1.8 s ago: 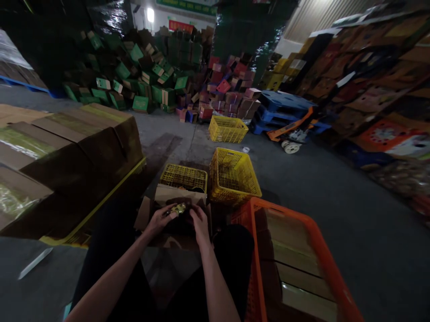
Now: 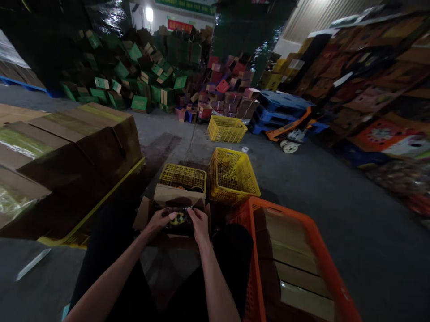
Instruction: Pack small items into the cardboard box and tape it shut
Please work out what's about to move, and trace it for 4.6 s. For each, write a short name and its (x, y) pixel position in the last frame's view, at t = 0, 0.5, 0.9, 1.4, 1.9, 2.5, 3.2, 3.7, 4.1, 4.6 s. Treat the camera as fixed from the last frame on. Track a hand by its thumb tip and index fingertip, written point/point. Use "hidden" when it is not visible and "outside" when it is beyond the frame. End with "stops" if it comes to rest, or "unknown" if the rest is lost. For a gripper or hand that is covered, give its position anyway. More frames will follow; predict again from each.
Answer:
dark plastic-wrapped pack with yellow label: (179, 218) (177, 213) (179, 218) (178, 215) (174, 210) (171, 210) (173, 214) (174, 215) (178, 219) (180, 220)
left hand: (176, 213)/(178, 210) (172, 209)/(173, 211) (178, 222)/(182, 214) (177, 218)/(181, 212) (175, 216)/(179, 210) (167, 205)/(169, 201) (167, 205)/(169, 207) (166, 204)/(169, 208) (172, 208)/(172, 208) (173, 211)/(174, 212)
right hand: (189, 208)/(186, 211) (187, 210)/(184, 210) (190, 208)/(188, 206) (189, 210)/(186, 209) (179, 214)/(180, 212) (184, 213)/(183, 211) (184, 211)/(183, 207) (187, 209)/(185, 207) (190, 208)/(187, 209) (191, 208)/(189, 209)

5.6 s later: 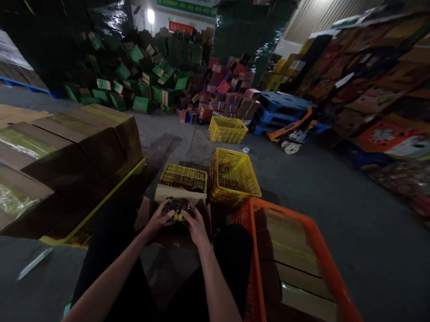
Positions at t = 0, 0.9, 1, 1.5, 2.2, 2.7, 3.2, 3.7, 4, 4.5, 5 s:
left hand: (173, 210)/(172, 198) (165, 221)/(166, 211) (164, 222)/(165, 210) (175, 222)/(175, 220) (185, 225)/(181, 218) (191, 223)/(194, 216) (206, 222)/(206, 217) (183, 222)/(183, 210) (180, 213)/(185, 214) (178, 212)/(178, 213) (176, 211)/(177, 210)
right hand: (185, 211)/(188, 203) (194, 210)/(193, 207) (196, 209)/(194, 206) (203, 205)/(201, 204) (208, 203)/(204, 204) (215, 203)/(207, 202) (216, 204)/(207, 203) (192, 213)/(191, 204) (190, 212)/(190, 209) stops

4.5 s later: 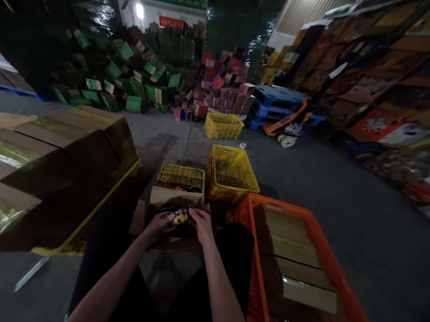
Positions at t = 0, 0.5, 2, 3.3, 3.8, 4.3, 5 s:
left hand: (175, 213)/(175, 215) (172, 213)/(174, 211) (172, 211)/(174, 209) (172, 210)/(174, 212) (170, 211)/(170, 210) (176, 225)/(179, 225) (183, 217)/(185, 216)
right hand: (190, 209)/(189, 209) (189, 211)/(187, 210) (192, 210)/(189, 210) (186, 216)/(186, 211) (186, 217)/(188, 213) (196, 225)/(190, 225) (181, 228)/(183, 209)

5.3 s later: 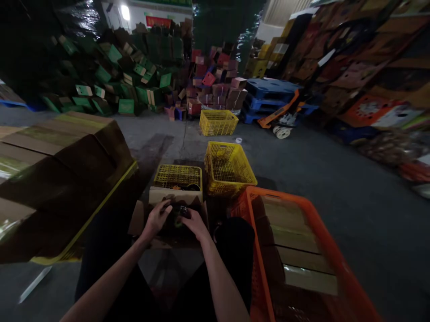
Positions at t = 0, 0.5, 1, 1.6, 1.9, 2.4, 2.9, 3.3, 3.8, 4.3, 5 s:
left hand: (172, 207)/(172, 201) (176, 217)/(176, 209) (174, 215)/(175, 211) (174, 215)/(173, 203) (173, 213)/(176, 208) (176, 218)/(178, 209) (174, 217)/(176, 212) (164, 218)/(168, 210) (172, 232)/(173, 234) (170, 226)/(174, 219) (176, 232)/(174, 235)
right hand: (178, 217)/(177, 212) (179, 212)/(178, 213) (186, 212)/(186, 207) (181, 212)/(182, 209) (178, 214)/(179, 210) (185, 208)/(183, 208) (182, 210)/(182, 207) (187, 213)/(188, 209) (185, 228)/(186, 225) (185, 216)/(183, 213) (189, 216)/(182, 211)

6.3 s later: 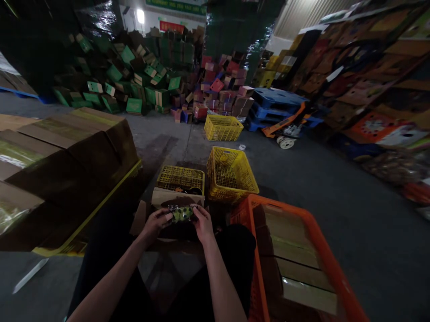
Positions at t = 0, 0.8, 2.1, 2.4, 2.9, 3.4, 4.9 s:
dark plastic-wrapped pack with yellow-green label: (181, 214) (178, 213) (178, 212) (180, 216) (173, 223) hidden hidden
left hand: (172, 214)/(171, 212) (169, 210)/(168, 211) (171, 213)/(171, 206) (172, 217)/(173, 207) (172, 220)/(171, 218) (166, 223)/(167, 222) (170, 203)/(178, 203)
right hand: (194, 208)/(192, 205) (191, 209)/(190, 208) (184, 219)/(189, 200) (185, 214)/(186, 208) unknown

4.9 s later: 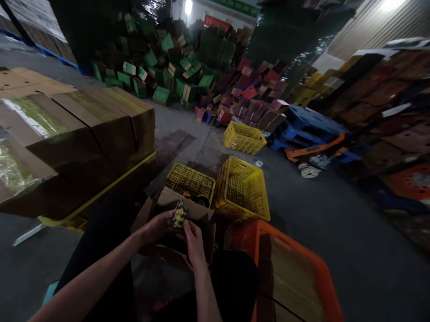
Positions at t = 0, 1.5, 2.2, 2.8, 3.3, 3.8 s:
dark plastic-wrapped pack with yellow label: (179, 216) (182, 227) (185, 225) (183, 222) stops
left hand: (178, 213)/(185, 215) (182, 233)/(185, 221) (178, 221)/(176, 219) (178, 220)/(179, 215) (178, 222)/(178, 216) (178, 223)/(177, 222)
right hand: (185, 221)/(179, 219) (192, 223)/(193, 215) (195, 222)/(196, 217) (196, 222)/(194, 215) (188, 227)/(190, 222) (187, 226)/(187, 218)

